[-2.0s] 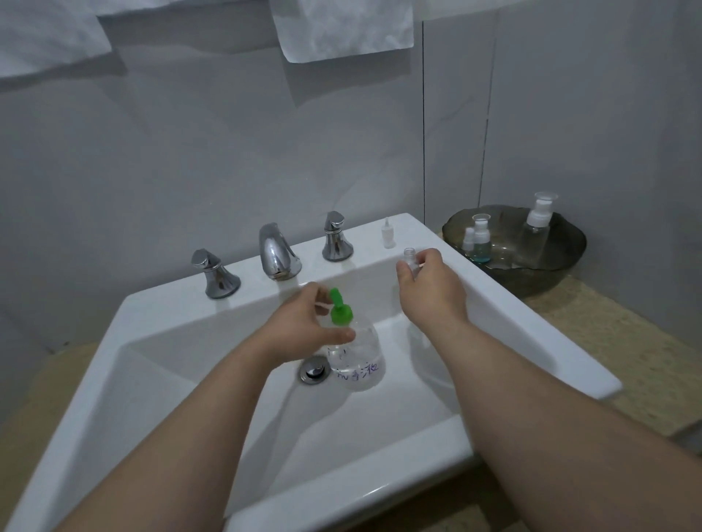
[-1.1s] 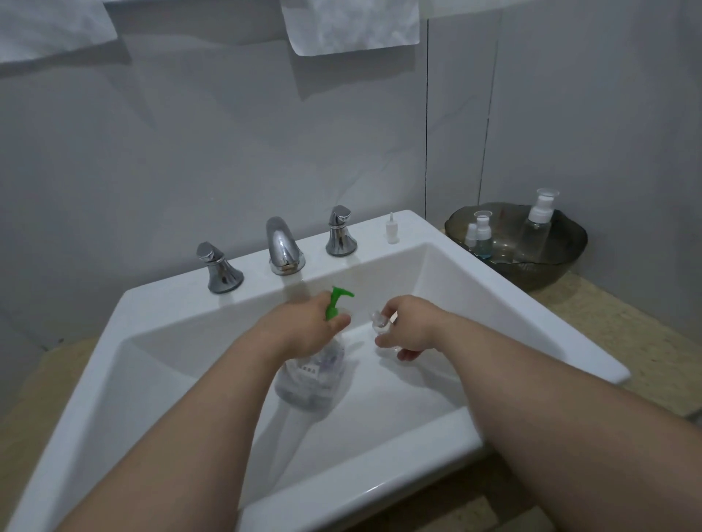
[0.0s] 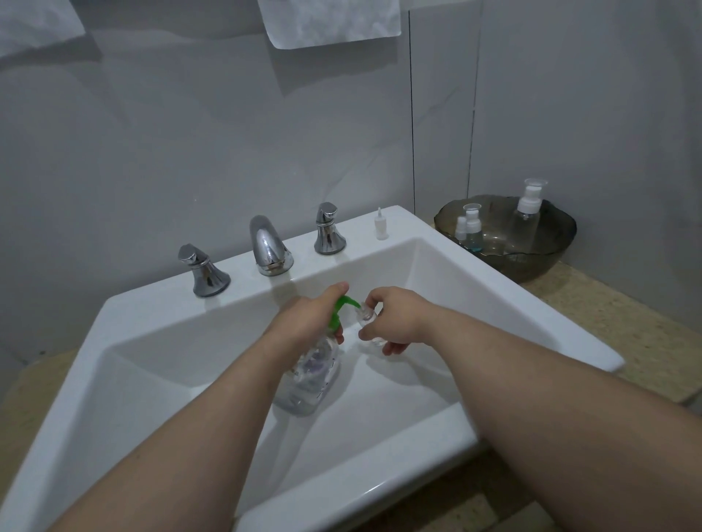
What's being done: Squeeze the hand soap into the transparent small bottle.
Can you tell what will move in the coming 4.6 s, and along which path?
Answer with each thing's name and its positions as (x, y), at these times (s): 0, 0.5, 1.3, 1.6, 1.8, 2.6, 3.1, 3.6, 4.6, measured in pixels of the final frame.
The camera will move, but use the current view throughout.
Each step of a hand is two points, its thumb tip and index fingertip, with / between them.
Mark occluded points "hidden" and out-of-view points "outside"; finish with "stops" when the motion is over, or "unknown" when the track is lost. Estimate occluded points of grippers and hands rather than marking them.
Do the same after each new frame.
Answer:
small transparent bottle: (371, 322) (371, 327) (368, 335) stops
left hand: (342, 281)/(343, 323) (348, 287)/(345, 331) (343, 296)/(342, 338) (349, 287)/(340, 339) (349, 288)/(343, 338) (345, 296)/(345, 338) (344, 301)/(345, 339) (349, 292)/(345, 337) (352, 292)/(344, 339)
right hand: (363, 333)/(366, 316) (381, 345)/(368, 328) (381, 352)/(367, 332) (379, 347)/(373, 335) (378, 346)/(371, 335) (377, 352)/(371, 339) (377, 356)/(373, 343) (375, 349)/(370, 335) (375, 351)/(371, 336)

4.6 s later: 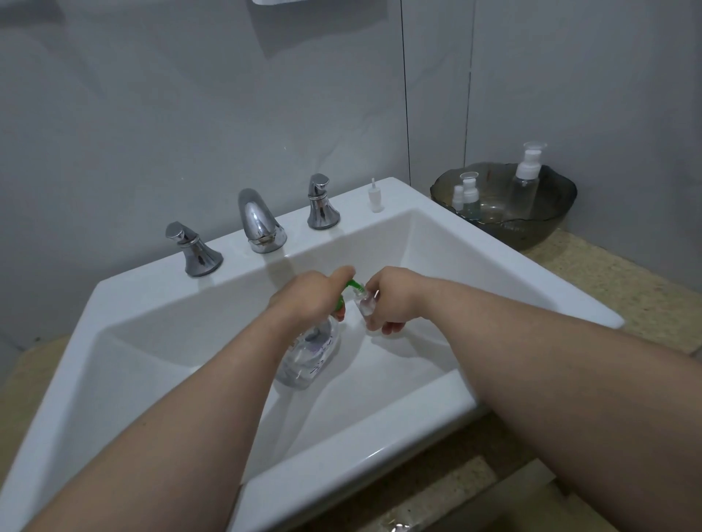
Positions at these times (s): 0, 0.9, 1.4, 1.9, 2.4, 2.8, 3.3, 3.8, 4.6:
right hand: (373, 325)/(369, 310) (372, 327)/(371, 314) (373, 332)/(372, 318) (372, 325)/(372, 315) (370, 325)/(368, 311) (370, 328)/(370, 316) (369, 326)/(369, 314) (360, 316)/(356, 301) (364, 323)/(360, 311)

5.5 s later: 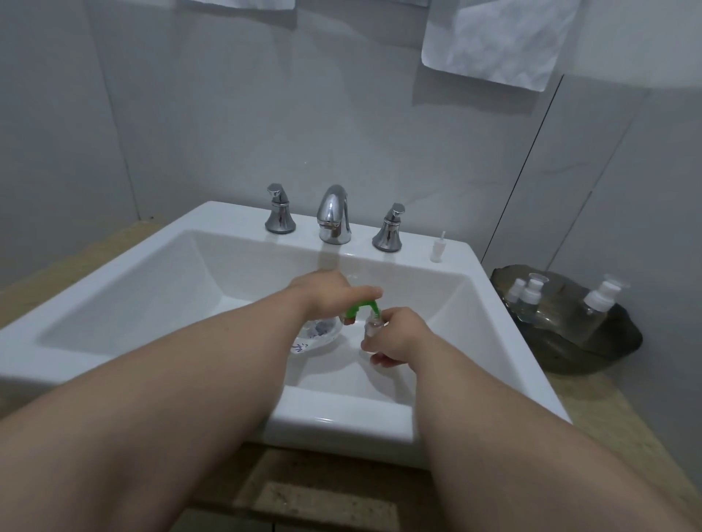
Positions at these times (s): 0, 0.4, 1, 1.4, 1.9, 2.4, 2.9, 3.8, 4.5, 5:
left hand: (381, 290)/(349, 320) (355, 329)/(345, 305) (364, 313)/(356, 306) (371, 284)/(341, 308) (365, 289)/(341, 305) (377, 292)/(342, 314) (366, 291)/(340, 306) (369, 291)/(339, 310) (361, 290)/(338, 306) (372, 291)/(338, 310)

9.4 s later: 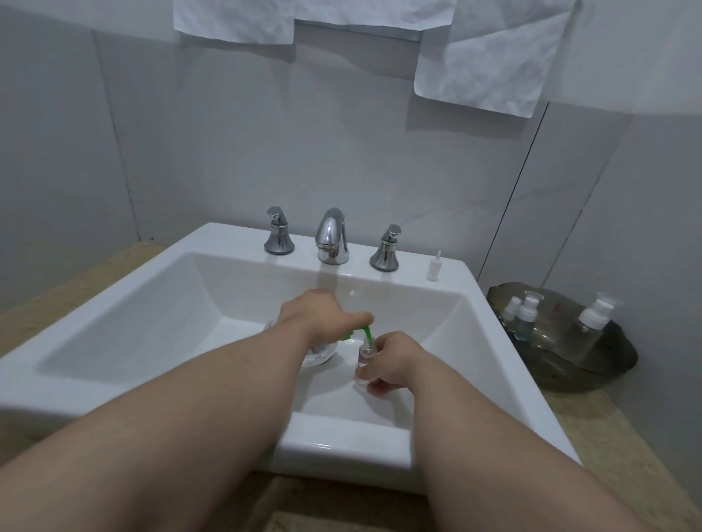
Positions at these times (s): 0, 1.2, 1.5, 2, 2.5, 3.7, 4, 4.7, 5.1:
small transparent bottle: (366, 362) (363, 358) (364, 353) (365, 351) (363, 347) stops
left hand: (369, 313)/(336, 329) (361, 307)/(334, 323) (359, 298)/(331, 322) (350, 296)/(330, 320) (351, 289)/(337, 326) (347, 295)/(339, 327) (346, 299)/(339, 330) (354, 293)/(339, 328) (352, 297)/(341, 330)
right hand: (359, 375)/(363, 363) (358, 372)/(361, 358) (357, 367)/(361, 353) (358, 366)/(362, 349) (356, 362)/(360, 345) (349, 359)/(356, 341) stops

